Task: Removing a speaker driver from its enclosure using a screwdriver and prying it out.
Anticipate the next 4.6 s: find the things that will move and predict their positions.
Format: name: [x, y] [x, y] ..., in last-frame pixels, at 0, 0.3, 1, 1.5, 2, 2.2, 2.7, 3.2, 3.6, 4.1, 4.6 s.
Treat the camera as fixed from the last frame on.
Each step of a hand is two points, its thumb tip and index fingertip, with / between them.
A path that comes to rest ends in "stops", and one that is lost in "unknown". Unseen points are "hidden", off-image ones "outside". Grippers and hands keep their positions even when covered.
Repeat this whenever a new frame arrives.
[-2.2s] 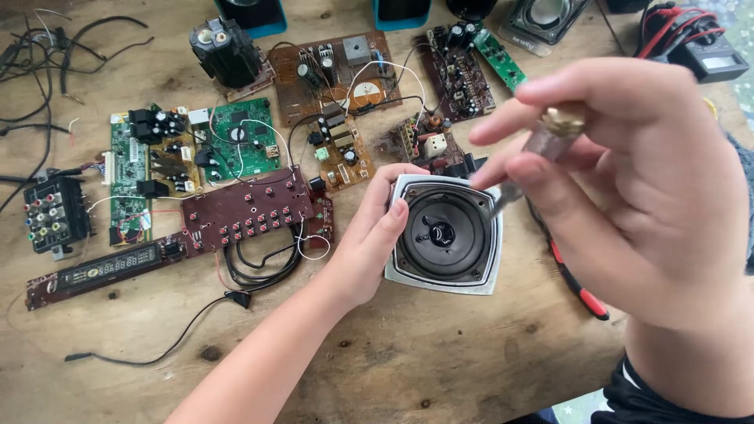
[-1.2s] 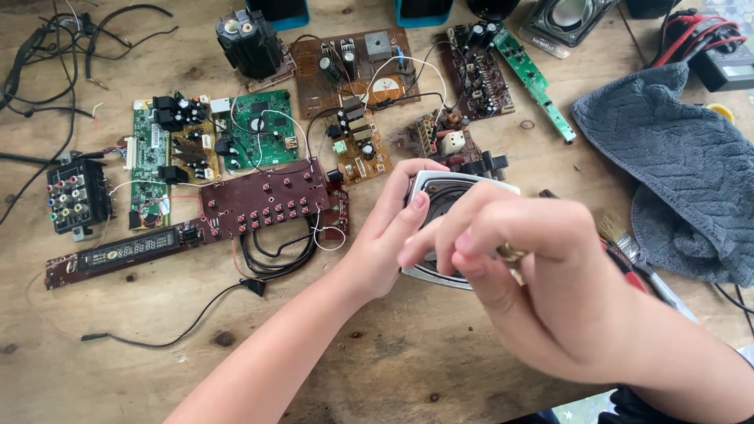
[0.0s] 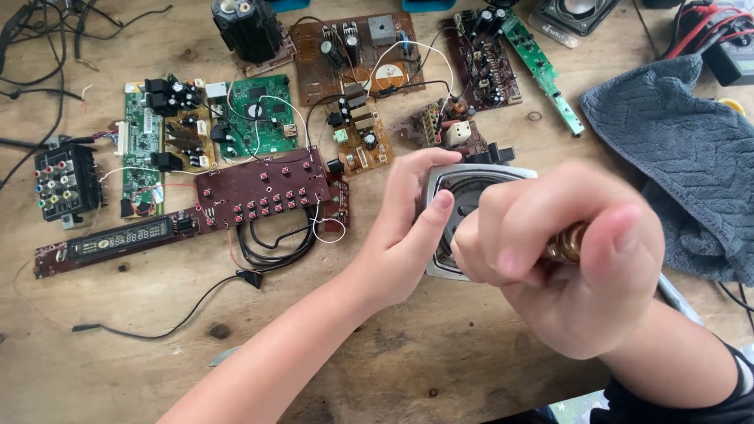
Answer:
silver speaker enclosure with driver: [459, 212] [461, 199] [471, 176] [505, 211] [505, 207] [507, 202] [509, 221] [505, 223] [509, 219] [515, 219] [518, 206]
clear screwdriver with brass cap: [554, 247] [554, 261] [616, 234] [574, 192] [568, 194] [579, 172] [553, 187] [566, 179] [568, 181] [559, 174] [585, 165]
left hand: [444, 195]/[455, 163] [449, 214]/[483, 202] [478, 239]/[487, 237] [496, 244]/[484, 225] [490, 241]/[493, 236] [491, 235]/[484, 221] [487, 224]/[498, 218] [474, 225]/[489, 213] [486, 230]/[499, 221] [492, 225]/[505, 232] [491, 222]/[507, 214]
right hand: [628, 221]/[514, 261] [635, 253]/[552, 254] [720, 224]/[580, 227] [512, 192]/[562, 162] [516, 209]/[556, 174] [521, 186]/[550, 130] [537, 191]/[541, 135] [541, 187]/[566, 130] [546, 192]/[571, 135] [542, 205]/[541, 148] [532, 226]/[539, 161]

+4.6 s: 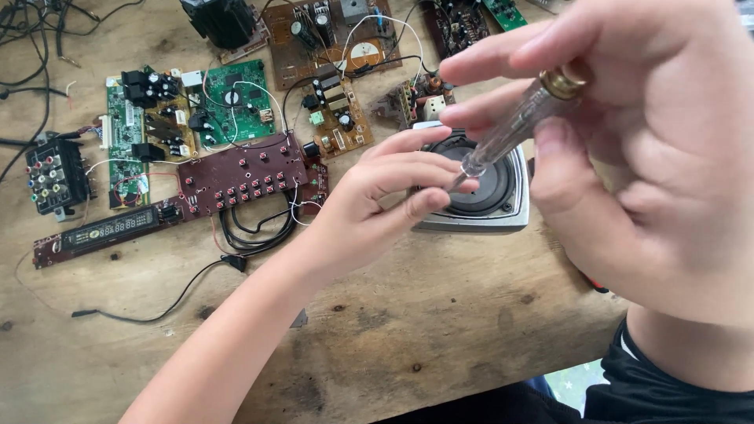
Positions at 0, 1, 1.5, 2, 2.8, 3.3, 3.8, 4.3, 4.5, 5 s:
silver speaker enclosure with driver: [474, 179] [478, 192] [444, 181] [441, 177] [464, 176] [468, 184] [467, 182] [474, 194] [470, 187] [468, 185]
clear screwdriver with brass cap: [509, 130] [487, 185] [458, 203] [447, 209] [452, 292] [664, 105] [650, 91] [579, 116] [588, 75] [588, 98]
left hand: [446, 196]/[465, 188] [458, 203]/[445, 200] [463, 257]/[431, 122] [462, 246]/[442, 143] [455, 229]/[441, 137] [466, 250]/[450, 166] [467, 246]/[450, 171] [466, 255]/[455, 187] [468, 250]/[445, 178] [466, 250]/[439, 179]
right hand: [466, 194]/[463, 127] [461, 206]/[451, 132] [482, 196]/[480, 194] [469, 204]/[481, 204] [408, 317]/[447, 274] outside/[643, 157] outside/[619, 122] [578, 41]/[576, 128] outside/[577, 87] [608, 54]/[623, 140]

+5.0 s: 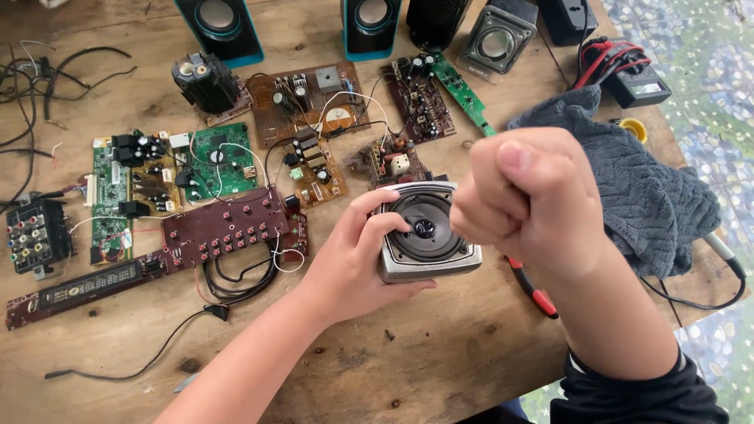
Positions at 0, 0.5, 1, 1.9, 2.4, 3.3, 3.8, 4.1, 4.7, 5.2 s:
silver speaker enclosure with driver: [426, 231] [427, 227] [426, 226] [450, 244] [463, 245] [444, 243] [465, 251] [454, 249] [455, 242] [453, 236]
clear screwdriver with brass cap: [495, 178] [497, 193] [499, 198] hidden hidden [529, 195] [547, 235] [490, 187] [526, 199] [521, 222]
left hand: [429, 287]/[402, 227] [429, 284]/[402, 222] [426, 281]/[401, 220] [473, 245]/[467, 241] [498, 238]/[496, 236] [464, 239]/[472, 235] [495, 246]/[485, 247] [469, 238]/[445, 249] [499, 248]/[475, 245] [475, 246]/[471, 246]
right hand: [500, 154]/[525, 206] [488, 104]/[503, 177] [530, 106]/[536, 174] [512, 179]/[539, 213] [512, 141]/[541, 217] [480, 174]/[492, 147] [499, 143]/[530, 202] [456, 180]/[479, 163] [505, 226]/[509, 172] [491, 242]/[503, 209]

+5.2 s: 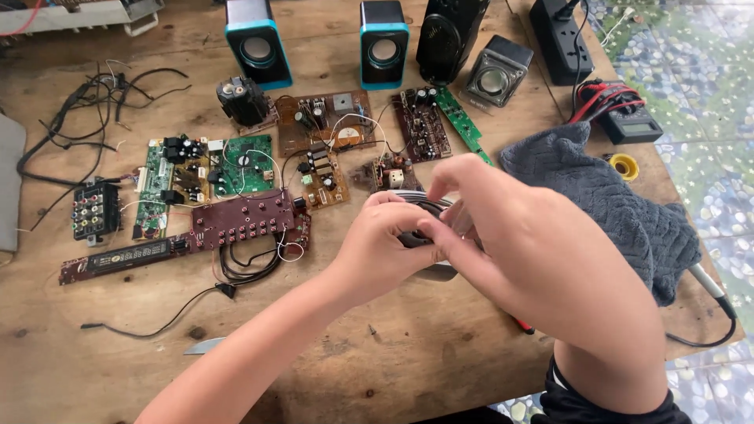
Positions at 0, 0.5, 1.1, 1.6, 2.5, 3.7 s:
silver speaker enclosure with driver: [424, 236] [425, 235] [429, 237] [428, 239] [429, 239] [432, 252]
clear screwdriver with brass cap: [454, 216] [483, 211] [478, 205] [475, 192] [467, 203] hidden
left hand: [442, 247]/[437, 246] [450, 236]/[458, 230] [456, 243]/[453, 242] [459, 248]/[455, 248] [462, 251]/[446, 245] [456, 254]/[435, 269]
right hand: [428, 228]/[442, 205] [460, 209]/[471, 178] [450, 208]/[462, 197] [437, 194]/[464, 162] [453, 214]/[446, 177] [446, 231]/[432, 215]

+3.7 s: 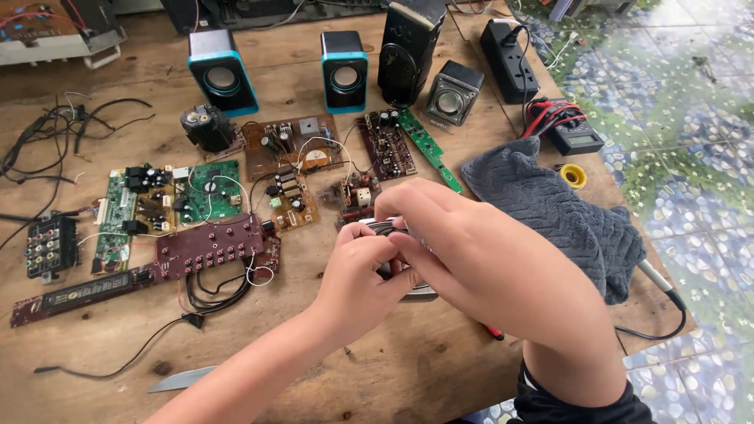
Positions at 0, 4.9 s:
right hand: [401, 242]/[388, 228] [471, 293]/[449, 276]

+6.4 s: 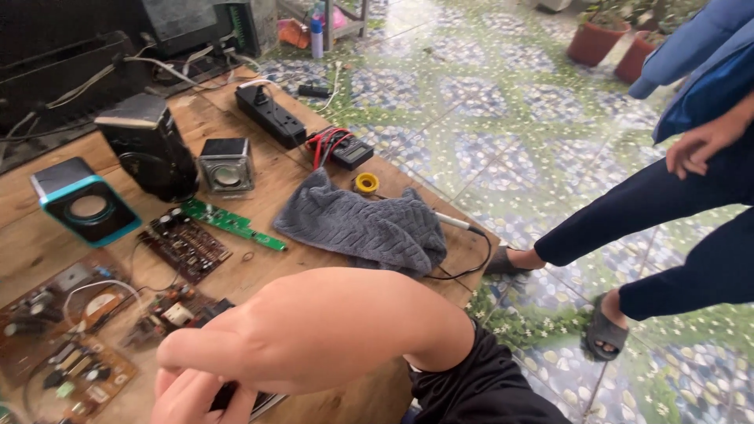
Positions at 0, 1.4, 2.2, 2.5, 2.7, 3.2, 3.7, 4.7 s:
silver speaker enclosure with driver: [242, 395] [248, 348] [241, 335] [245, 335] [245, 335] [255, 355] [243, 361] [253, 355]
clear screwdriver with brass cap: hidden [319, 243] [313, 234] [311, 234] [310, 235] [269, 269] [257, 290] [258, 291]
left hand: [249, 374]/[247, 370] [267, 342]/[279, 335] [271, 344]/[278, 342] [273, 344]/[279, 346] [264, 343]/[275, 343] [270, 367]/[281, 357] [215, 400]/[224, 373] [268, 408]/[242, 323]
right hand: [229, 380]/[187, 388] [326, 210]/[305, 190] [320, 200]/[303, 186] [318, 201]/[301, 186] [315, 204]/[298, 188] [263, 293]/[252, 281] [245, 330]/[231, 310] [239, 321]/[238, 312]

